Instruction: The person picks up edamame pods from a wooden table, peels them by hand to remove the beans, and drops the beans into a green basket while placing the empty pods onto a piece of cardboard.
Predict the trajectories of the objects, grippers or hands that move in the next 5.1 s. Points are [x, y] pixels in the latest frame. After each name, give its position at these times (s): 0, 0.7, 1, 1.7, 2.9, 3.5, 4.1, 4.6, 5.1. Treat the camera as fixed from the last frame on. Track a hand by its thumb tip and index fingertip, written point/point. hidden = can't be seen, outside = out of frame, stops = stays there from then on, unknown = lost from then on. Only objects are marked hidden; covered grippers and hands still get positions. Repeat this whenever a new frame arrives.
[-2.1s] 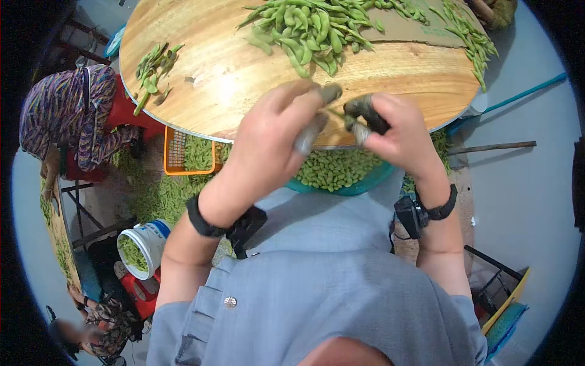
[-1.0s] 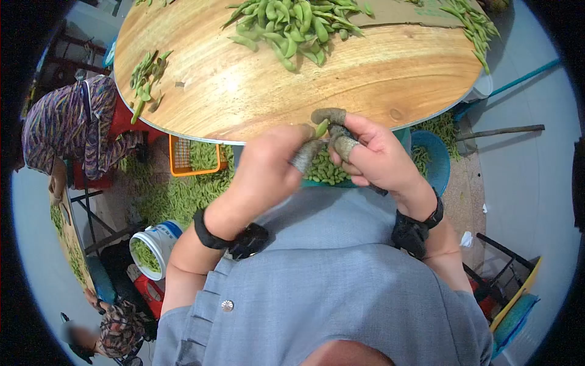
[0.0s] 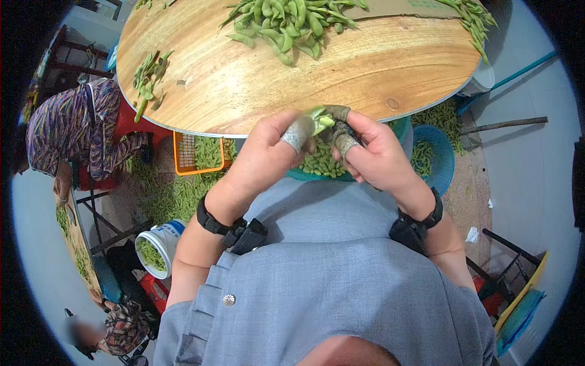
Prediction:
green edamame pod: [320, 122] [270, 138] [225, 204] hidden hidden hidden hidden hidden hidden
green edamame pod: [280, 52] [280, 52] [276, 51] [273, 95] [309, 117] [317, 127] [324, 161] [313, 140] [323, 159]
left hand: [306, 141]/[315, 131] [267, 155]/[266, 131] [227, 204]/[224, 188] [273, 116]/[282, 110] [283, 137]/[285, 122] [300, 143]/[314, 133] [306, 167]/[318, 162] [293, 154]/[306, 141] [300, 162]/[320, 152]
right hand: [342, 147]/[322, 120] [328, 108]/[332, 96] [288, 55]/[293, 44] [316, 120]/[303, 104] [319, 133]/[303, 125] [338, 137]/[335, 111] [327, 148]/[325, 140] [339, 135]/[343, 121] [340, 132]/[330, 138]

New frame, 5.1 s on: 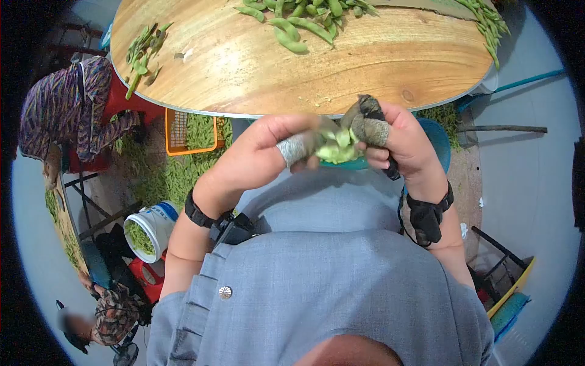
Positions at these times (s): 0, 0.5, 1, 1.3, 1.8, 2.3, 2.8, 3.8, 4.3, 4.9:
green edamame pod: [336, 146] [326, 111] hidden hidden hidden hidden hidden hidden hidden hidden
green edamame pod: [290, 42] [290, 42] [290, 42] [291, 87] [309, 92] [315, 119] [324, 104] [310, 126] [334, 132] [253, 159]
left hand: [315, 149]/[336, 139] [320, 129]/[322, 98] [213, 184]/[213, 164] [238, 125]/[242, 98] [301, 114]/[309, 108] [307, 145]/[313, 134] [302, 121]/[305, 115] [296, 145]/[301, 140] [314, 156]/[317, 146] [236, 167]/[237, 169]
right hand: [362, 120]/[348, 125] [333, 136]/[326, 131] [319, 65]/[326, 57] [314, 88]/[320, 77] [339, 120]/[316, 95] [346, 137]/[314, 115] [341, 131]/[319, 109] [342, 146]/[346, 128] [344, 138]/[361, 117] [339, 123]/[342, 107]

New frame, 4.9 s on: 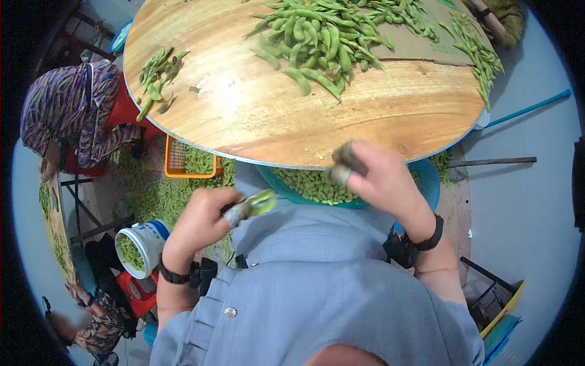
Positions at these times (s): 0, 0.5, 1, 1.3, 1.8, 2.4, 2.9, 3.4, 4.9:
long green edamame pod: [323, 82] [318, 102] [309, 127] [331, 153] [324, 141] [333, 177] [331, 162] [331, 193] [324, 208]
left hand: [247, 210]/[247, 211] [295, 153]/[298, 141] [308, 146]/[317, 142] [331, 166]/[326, 152] [323, 166]/[328, 155] [326, 192]/[327, 194] [320, 182]/[326, 178] [324, 214]/[335, 208] [326, 192]/[331, 204]
right hand: [341, 178]/[344, 163] [334, 118]/[339, 108] [343, 155]/[338, 144] [345, 146]/[336, 139] [351, 176]/[335, 157] [359, 197]/[332, 165] [354, 192]/[333, 159] [338, 200]/[341, 183] [332, 202]/[333, 189]

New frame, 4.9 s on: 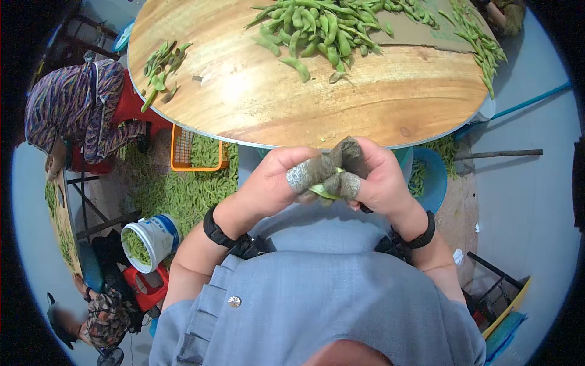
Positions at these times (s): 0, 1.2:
curved green edamame pod: [297, 68] [314, 129]
left hand: [326, 169]/[331, 182] [303, 141]/[311, 139]
right hand: [331, 178]/[333, 167] [340, 142]/[335, 113]

